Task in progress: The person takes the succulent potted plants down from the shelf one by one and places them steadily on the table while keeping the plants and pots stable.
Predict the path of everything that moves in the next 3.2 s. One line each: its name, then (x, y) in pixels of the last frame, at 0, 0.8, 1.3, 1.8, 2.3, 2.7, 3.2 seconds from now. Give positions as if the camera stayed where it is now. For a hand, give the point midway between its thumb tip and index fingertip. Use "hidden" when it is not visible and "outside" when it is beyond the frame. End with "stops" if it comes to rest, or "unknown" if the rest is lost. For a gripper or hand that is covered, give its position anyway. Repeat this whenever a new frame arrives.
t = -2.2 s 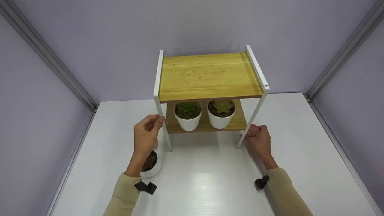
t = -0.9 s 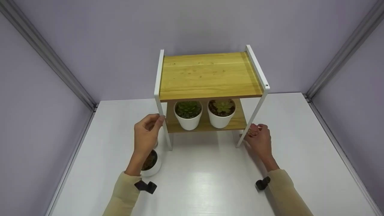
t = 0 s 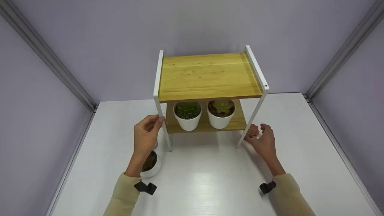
right hand: (252, 129) (260, 131) (260, 130) (256, 129) (251, 129) (243, 129) (235, 125)

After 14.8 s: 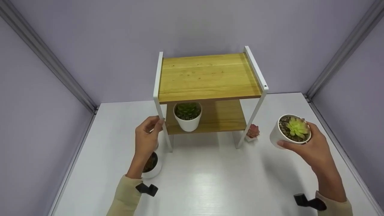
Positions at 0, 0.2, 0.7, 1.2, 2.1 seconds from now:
yellow-green succulent in white round pot: (292, 131) (290, 132) (286, 132) (285, 132) (277, 133)
right hand: (289, 130) (288, 131) (285, 131) (283, 131) (276, 132)

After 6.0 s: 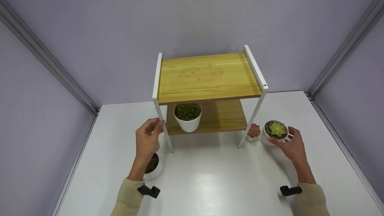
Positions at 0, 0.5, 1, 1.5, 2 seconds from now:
left hand: (166, 121) (165, 121) (165, 121) (167, 123) (175, 123)
right hand: (279, 131) (282, 128) (282, 125) (278, 125) (272, 123)

